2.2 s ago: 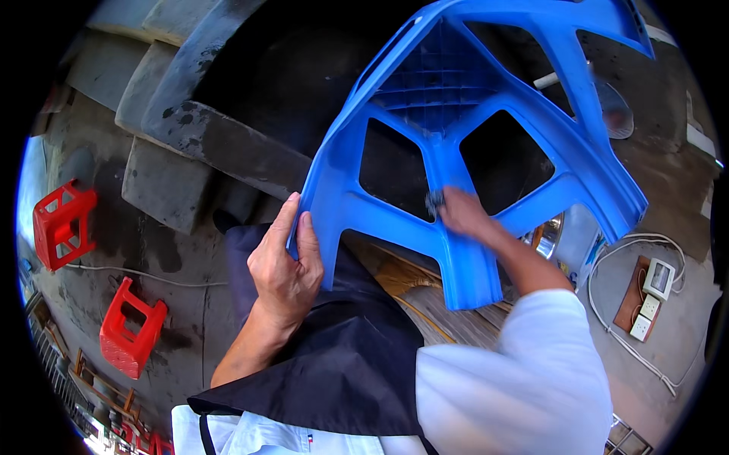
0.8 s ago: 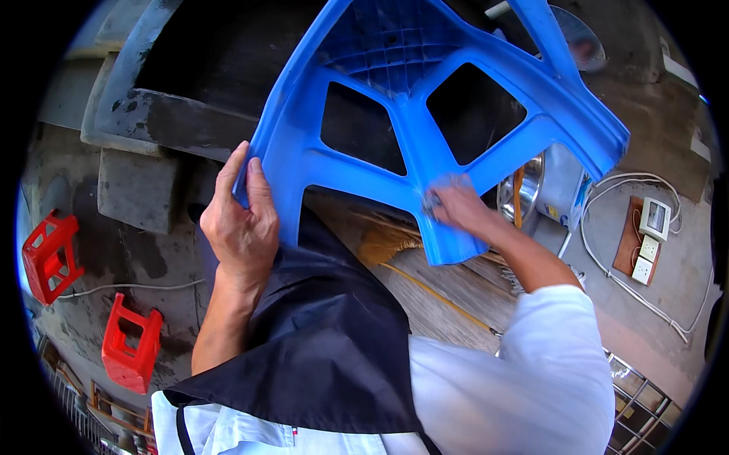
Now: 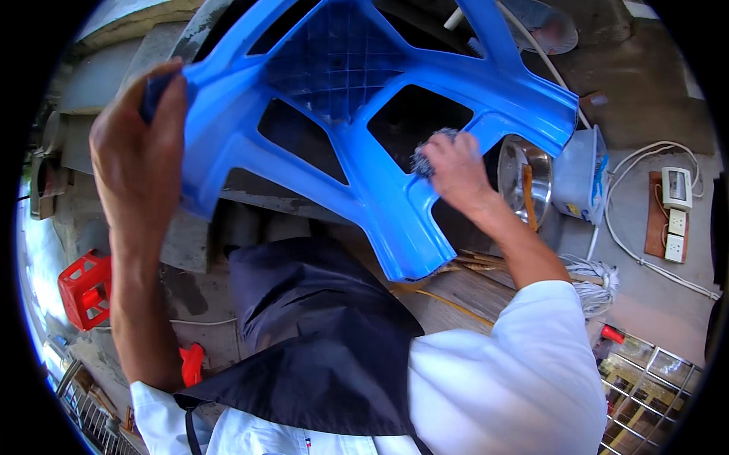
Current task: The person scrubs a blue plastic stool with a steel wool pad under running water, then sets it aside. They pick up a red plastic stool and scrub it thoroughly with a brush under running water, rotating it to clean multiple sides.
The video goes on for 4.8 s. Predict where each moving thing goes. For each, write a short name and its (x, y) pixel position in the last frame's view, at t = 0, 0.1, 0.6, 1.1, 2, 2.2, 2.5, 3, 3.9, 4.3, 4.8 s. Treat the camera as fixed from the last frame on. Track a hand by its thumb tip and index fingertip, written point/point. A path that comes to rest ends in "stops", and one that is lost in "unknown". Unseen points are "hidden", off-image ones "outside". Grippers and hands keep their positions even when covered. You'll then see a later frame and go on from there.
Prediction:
blue plastic stool: (364, 125) (331, 120) (382, 124) (433, 102) (432, 56) (431, 51) (422, 49) (385, 72) (353, 95) (345, 99) (334, 122)
steel wool pad: (426, 157) (439, 149) (412, 155) (437, 125) (425, 98) (391, 87) (425, 14) (487, 57) (419, 170) (461, 85) (457, 88)
left hand: (185, 70)/(182, 57) (170, 11)/(170, 5) (309, 34)/(297, 25) (288, 50)/(275, 58) (285, 72)/(291, 38) (299, 80)/(308, 38) (302, 81)/(307, 50) (254, 9)/(249, 5) (239, 110)/(231, 4) (208, 244)/(198, 213) (209, 254)/(193, 231)
right hand: (440, 166)/(434, 156) (443, 163)/(440, 145) (426, 173)/(420, 160) (440, 130)/(439, 123) (433, 102)/(428, 95) (403, 88)/(399, 82) (430, 27)/(425, 8) (486, 68)/(493, 53) (419, 179)/(419, 158) (461, 103)/(462, 101) (457, 105)/(455, 101)

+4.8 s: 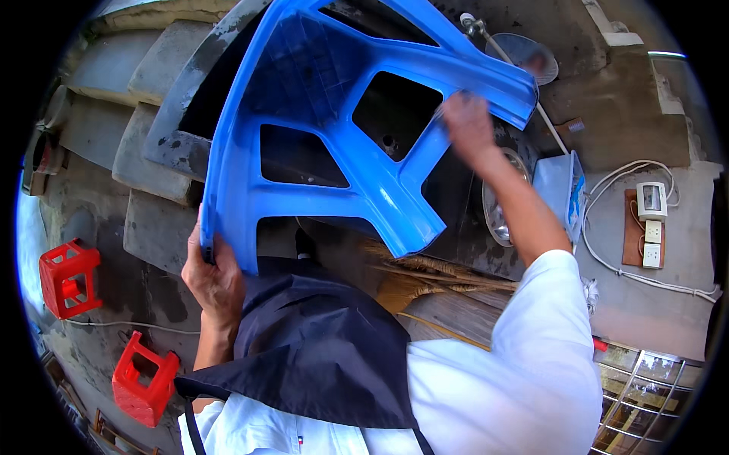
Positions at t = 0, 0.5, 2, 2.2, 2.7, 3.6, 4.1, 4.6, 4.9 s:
blue plastic stool: (347, 125) (353, 130) (369, 127) (378, 122) (380, 118) (364, 102) (356, 104) (348, 99) (339, 99)
steel wool pad: (447, 110) (433, 137) (450, 115) (405, 178) (434, 102) outside (384, 54) (257, 131) (246, 134)
left hand: (214, 234)/(204, 208) (219, 236)/(209, 203) (240, 235)/(232, 196) (247, 224)/(243, 185) (239, 223)/(230, 191) (235, 230)/(228, 194) (224, 226)/(220, 213) (220, 218)/(216, 210) (226, 222)/(222, 206)
right hand: (445, 125)/(444, 121) (440, 143)/(437, 139) (451, 119)/(450, 115) (416, 167)/(414, 162) (443, 104)/(443, 97) (362, 23)/outside (386, 70)/(391, 48) (252, 144)/(254, 130) (234, 144)/(246, 130)

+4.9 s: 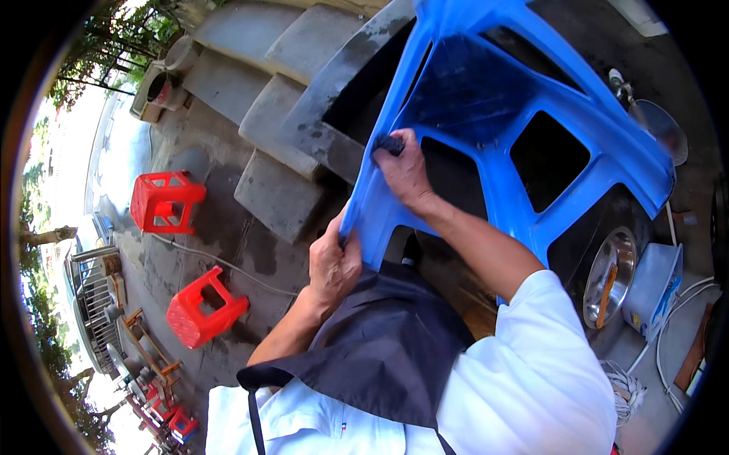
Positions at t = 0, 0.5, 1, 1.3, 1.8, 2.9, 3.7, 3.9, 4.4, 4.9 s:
blue plastic stool: (490, 142) (489, 144) (481, 145) (477, 148) (479, 152) (488, 156) (480, 132) (490, 140) (504, 153) (520, 151)
steel wool pad: (390, 144) (387, 166) (455, 221) (400, 202) (473, 239) (476, 232) (439, 136) (491, 170) (496, 178) (526, 122)
left hand: (354, 228)/(353, 213) (351, 229)/(348, 203) (355, 230)/(350, 200) (355, 235)/(351, 202) (361, 231)/(356, 203) (368, 234)/(365, 204) (359, 245)/(357, 223) (371, 240)/(368, 211) (389, 246)/(388, 217) (382, 248)/(385, 224)
right hand: (377, 152)/(390, 140) (384, 177)/(389, 160) (462, 231)/(462, 219) (421, 216)/(421, 208) (465, 239)/(468, 233) (487, 234)/(492, 227) (447, 145)/(448, 135) (482, 170)/(486, 163) (490, 180)/(494, 175) (520, 124)/(529, 121)

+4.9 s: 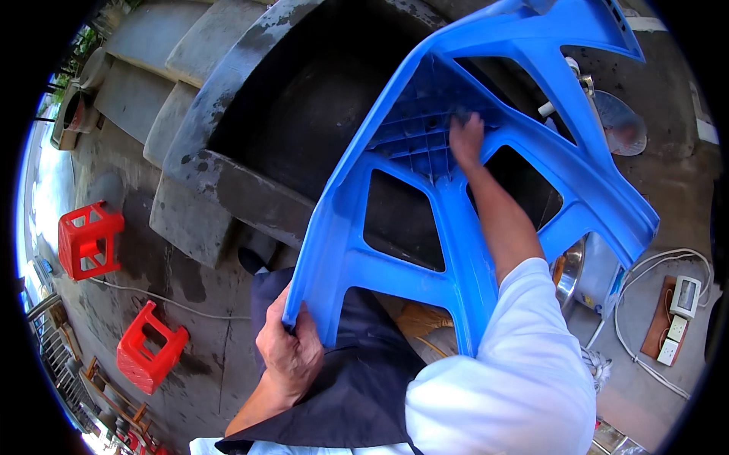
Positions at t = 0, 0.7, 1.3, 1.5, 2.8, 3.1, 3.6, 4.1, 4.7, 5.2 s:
blue plastic stool: (461, 171) (470, 183) (401, 141) (390, 139) (364, 119) (245, 108) (135, 251) (131, 285) (125, 248) (128, 245)
steel wool pad: (460, 117) (457, 163) (498, 239) (477, 233) hidden hidden hidden (145, 235) (113, 206) (123, 232)
left hand: (296, 308)/(293, 283) (309, 281)/(297, 253) (183, 180)/(179, 143) (166, 177)/(165, 144) (94, 304)/(119, 283) (74, 345)/(82, 328) (118, 374)/(134, 365) (128, 365)/(140, 356) (125, 313)/(136, 308) (116, 285)/(126, 279)
right hand: (453, 120)/(463, 115) (462, 176)/(467, 161) (521, 233)/(498, 210) (501, 224)/(462, 192) (491, 235)/(480, 224) (378, 152)/(350, 148) (224, 181)/(213, 182) (124, 219)/(130, 227) (102, 194)/(108, 201) (117, 229)/(121, 225)

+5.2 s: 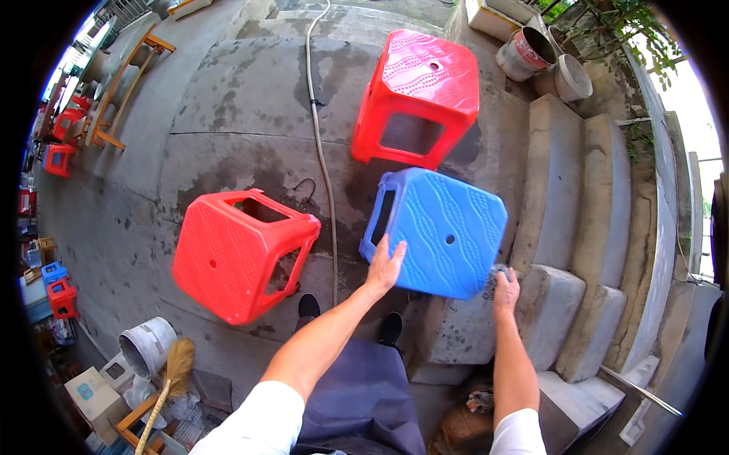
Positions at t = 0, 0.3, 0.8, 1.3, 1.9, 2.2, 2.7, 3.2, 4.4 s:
blue plastic stool: (436, 233) (423, 228) (392, 206) stops
steel wool pad: (496, 281) (441, 238) (434, 251) (431, 252) hidden hidden hidden (514, 327) hidden
red plastic stool: (418, 99) (418, 99) (418, 99) (420, 101) (412, 77) (405, 119) (352, 187) (361, 295) outside
left hand: (396, 238)/(387, 235) (366, 233)/(353, 218) (379, 86)/(344, 85) (395, 96)/(391, 99) (464, 178)/(434, 114) (422, 291)/(420, 228) (360, 389)/(358, 338) outside outside
right hand: (500, 271)/(499, 271) (441, 242)/(459, 234) (429, 254)/(449, 243) (430, 253)/(448, 245) (436, 248)/(451, 238) (443, 242)/(458, 234) (481, 232)/(484, 228) (522, 302)/(479, 273) unknown

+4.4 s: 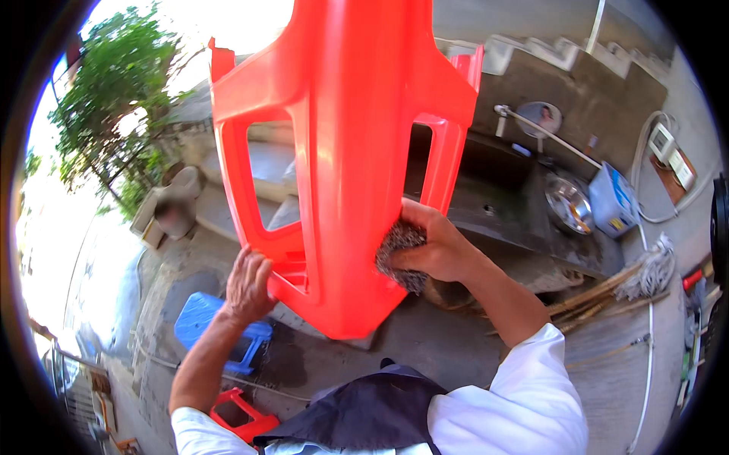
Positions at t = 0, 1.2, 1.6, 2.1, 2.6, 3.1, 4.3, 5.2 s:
steel wool pad: (401, 253) (422, 198) (418, 184) (441, 218) (541, 180) (473, 206) (518, 195) hidden
red plastic stool: (342, 171) (463, 149) (451, 161) (457, 154) (455, 153) (452, 156) (459, 156) (451, 157)
wooden-handled scrub brush: hidden (577, 214) (577, 214) (577, 214) (577, 214) (577, 214) (577, 214) (505, 167)
left hand: (277, 288)/(273, 261) (392, 114)/(404, 116) (381, 128)/(389, 127) (446, 178)/(445, 161) (443, 177)/(435, 159) (443, 181)/(432, 165) (445, 178)/(435, 161) (449, 167)/(441, 159)
right hand: (384, 259)/(370, 220) (420, 190)/(425, 184) (414, 175)/(413, 176) (433, 209)/(429, 210) (545, 173)/(544, 172) (469, 198)/(467, 200) (522, 191)/(523, 184) (525, 179)/(511, 168)

